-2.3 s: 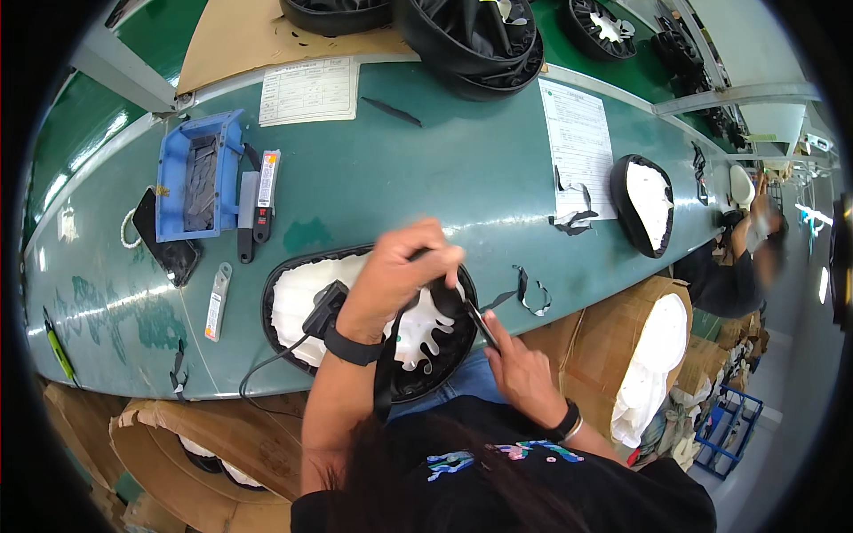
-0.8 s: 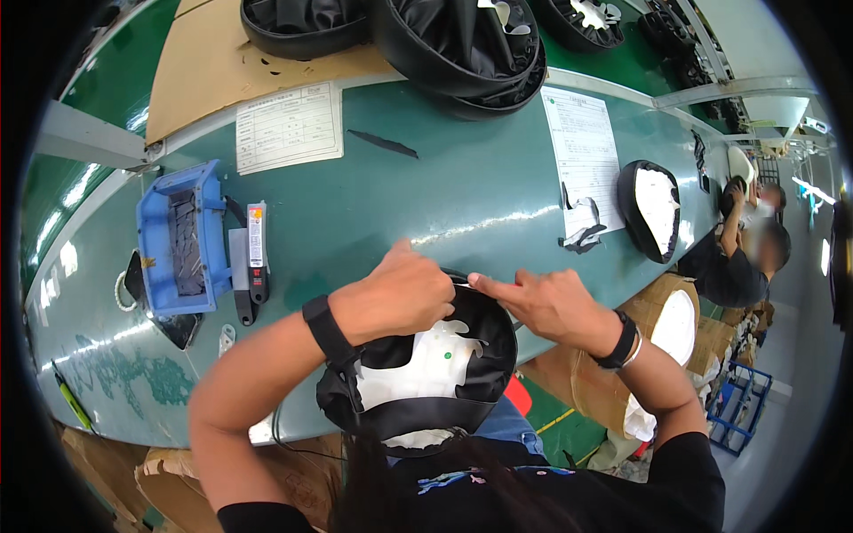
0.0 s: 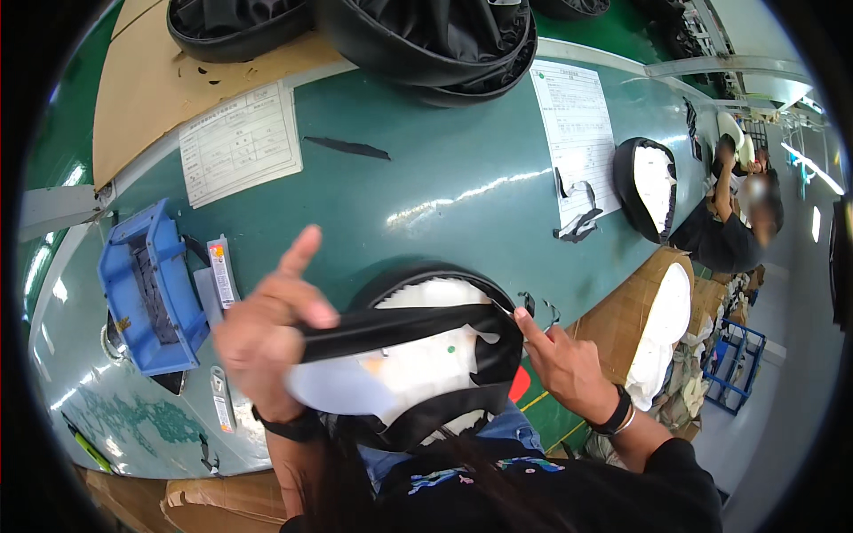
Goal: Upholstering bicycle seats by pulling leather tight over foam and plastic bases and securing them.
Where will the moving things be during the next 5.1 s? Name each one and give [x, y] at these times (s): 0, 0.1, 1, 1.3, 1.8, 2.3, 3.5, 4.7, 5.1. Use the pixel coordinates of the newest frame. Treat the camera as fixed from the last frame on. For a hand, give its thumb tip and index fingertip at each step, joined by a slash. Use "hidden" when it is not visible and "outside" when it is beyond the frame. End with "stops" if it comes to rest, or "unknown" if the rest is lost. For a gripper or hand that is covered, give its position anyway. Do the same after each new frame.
black leather bicycle seat with white base: [429, 353] [427, 352] [379, 332] outside [243, 529] [260, 520] stops
black leather bicycle seat with white base: [573, 5] [573, 5] [573, 5] [573, 5] [636, 36] [429, 383] [420, 428] [392, 404] [386, 386]
red utility knife: [520, 321] [520, 329] [528, 274] [593, 34] [637, 100] [512, 319] [494, 336] [499, 313] [510, 337]
left hand: [274, 322]/[287, 349] [192, 342]/[218, 362] [318, 381]/[312, 367] [300, 433]/[307, 422] [330, 458]/[329, 461] [350, 400]/[324, 382] [446, 361]/[436, 365] [461, 329]/[449, 320] [469, 327]/[453, 318]
right hand: [532, 351]/[516, 310] [527, 359]/[519, 316] [522, 285]/[522, 247] [579, 28]/[581, 25] [623, 110]/[627, 101] [511, 331]/[506, 308] [520, 347]/[484, 335] [516, 338]/[500, 307] [514, 353]/[510, 317]

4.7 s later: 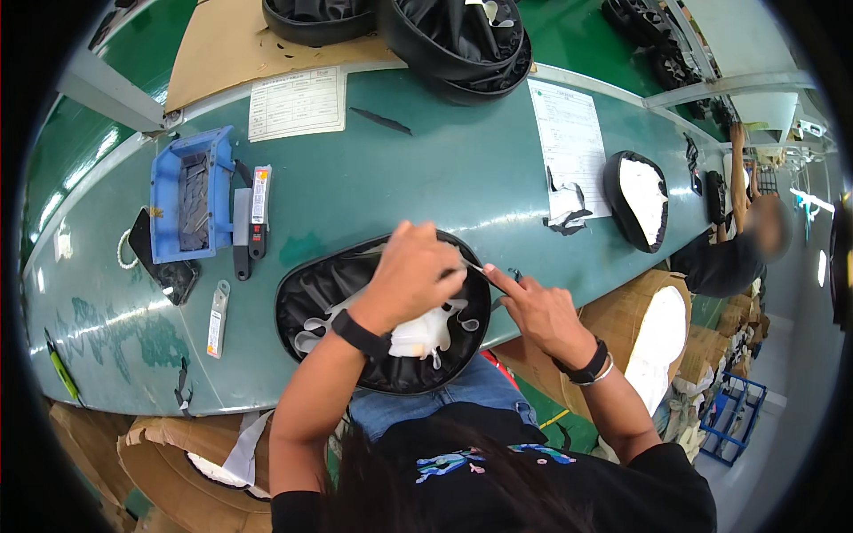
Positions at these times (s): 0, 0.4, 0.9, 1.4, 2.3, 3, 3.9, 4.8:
black leather bicycle seat with white base: [382, 317] [381, 294] [385, 286] [397, 318] [386, 312] [415, 347] [398, 331] [371, 272]
red utility knife: [492, 276] [500, 300] [485, 295] [465, 244] [525, 315] [386, 235] [505, 305] [493, 272]
left hand: [456, 275]/[445, 264] [462, 267]/[449, 260] [394, 214]/[374, 230] [417, 263]/[403, 264] [255, 281]/[234, 257] [428, 309]/[411, 296] [478, 312]/[469, 306] [469, 261]/[452, 263]
right hand: [506, 304]/[492, 268] [504, 319]/[501, 279] [494, 324]/[491, 282] [490, 258]/[444, 243] [502, 341]/[531, 298] [394, 268]/[377, 217] [524, 322]/[502, 296] [500, 294]/[489, 253]

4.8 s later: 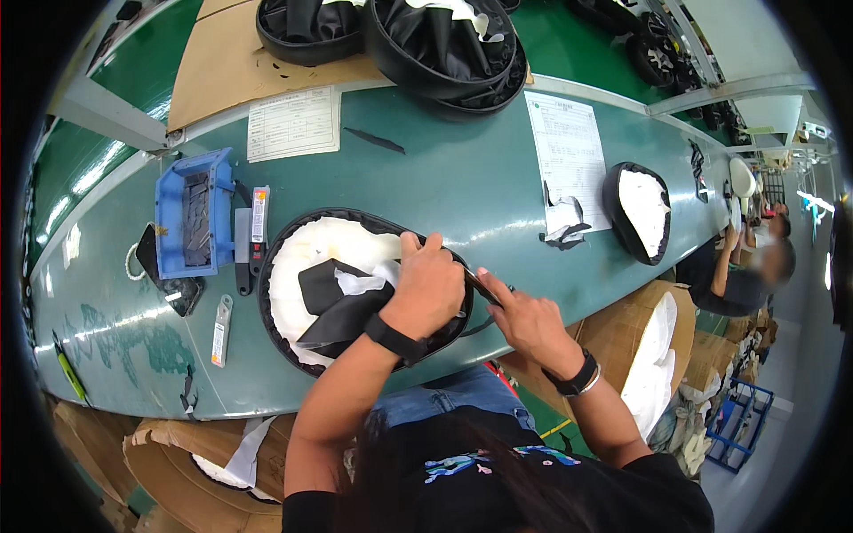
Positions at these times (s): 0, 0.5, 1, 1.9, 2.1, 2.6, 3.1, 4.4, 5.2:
black leather bicycle seat with white base: [363, 290] [339, 289] [378, 291] [309, 343] [166, 440] hidden hidden [231, 490] [231, 490]
black leather bicycle seat with white base: hidden hidden hidden outside outside outside outside [406, 375] [403, 385]
red utility knife: [485, 289] [479, 277] [482, 266] [573, 183] [592, 49] outside [634, 59] [470, 322] [501, 341]
left hand: [461, 278]/[445, 280] [400, 226]/[385, 229] [427, 224]/[415, 248] [275, 376]/[281, 382] [283, 387]/[290, 395] [274, 369]/[286, 384] [295, 332]/[308, 351] [424, 327]/[410, 342] [430, 360]/[415, 360]
right hand: [492, 310]/[480, 270] [495, 297]/[484, 257] [506, 287]/[471, 259] [555, 198]/[563, 172] [576, 55]/[583, 57] outside [612, 71]/[616, 45] [493, 345]/[458, 316] [509, 356]/[481, 334]

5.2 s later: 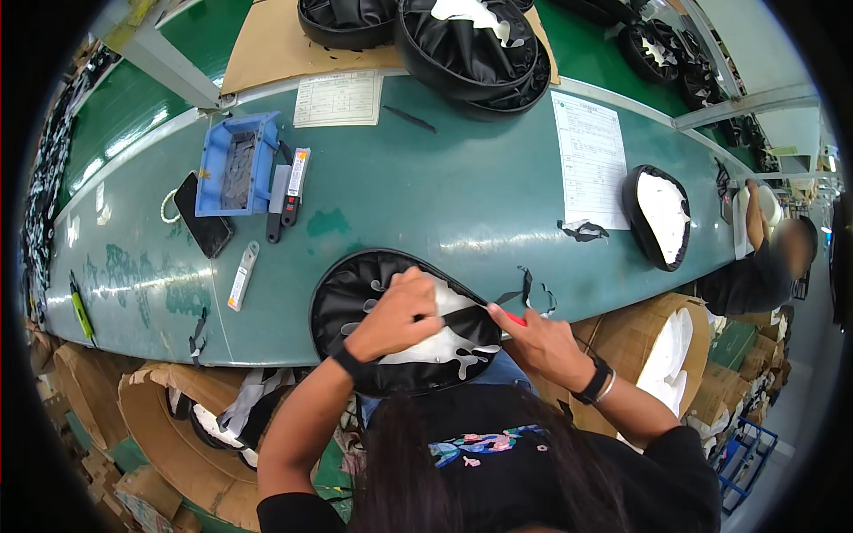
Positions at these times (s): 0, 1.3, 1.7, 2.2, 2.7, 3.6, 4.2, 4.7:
black leather bicycle seat with white base: [404, 322] [415, 282] [420, 242] [472, 259] [455, 290] [427, 299] [412, 266] [416, 236]
red utility knife: [509, 317] [497, 244] [512, 247] [520, 267] [542, 337] [518, 280] [506, 288] [496, 330]
left hand: [437, 323]/[422, 321] [397, 252]/[385, 255] [415, 233]/[410, 252] [455, 268]/[432, 267] [288, 334]/[300, 341] [472, 288]/[462, 286] [474, 265]/[461, 262] [486, 235]/[462, 237]
right hand: [516, 334]/[490, 307] [514, 266]/[488, 236] [519, 265]/[487, 239] [536, 292]/[510, 254] [541, 357]/[537, 321] [522, 299]/[520, 260] [513, 315]/[507, 277] [492, 352]/[507, 311]

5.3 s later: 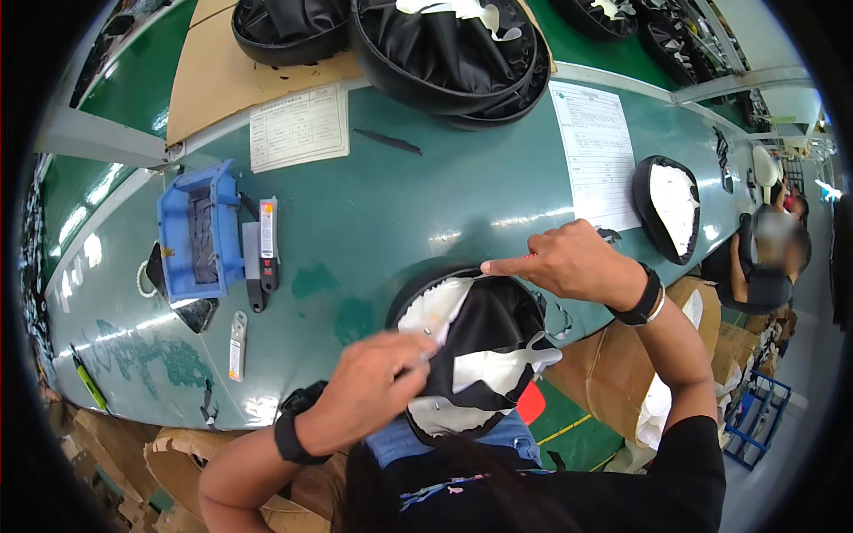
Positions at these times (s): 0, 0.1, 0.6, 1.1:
black leather bicycle seat with white base: [467, 350] [467, 344] [462, 318] [424, 328]
red utility knife: [504, 266] [502, 259] [544, 285] [523, 368]
left hand: [420, 364]/[415, 366] [420, 324]/[424, 313] [432, 281]/[400, 291] [217, 325]/[206, 313]
right hand: [530, 270]/[490, 266] [526, 265]/[484, 262] [561, 307]/[532, 279] [518, 389]/[527, 346]

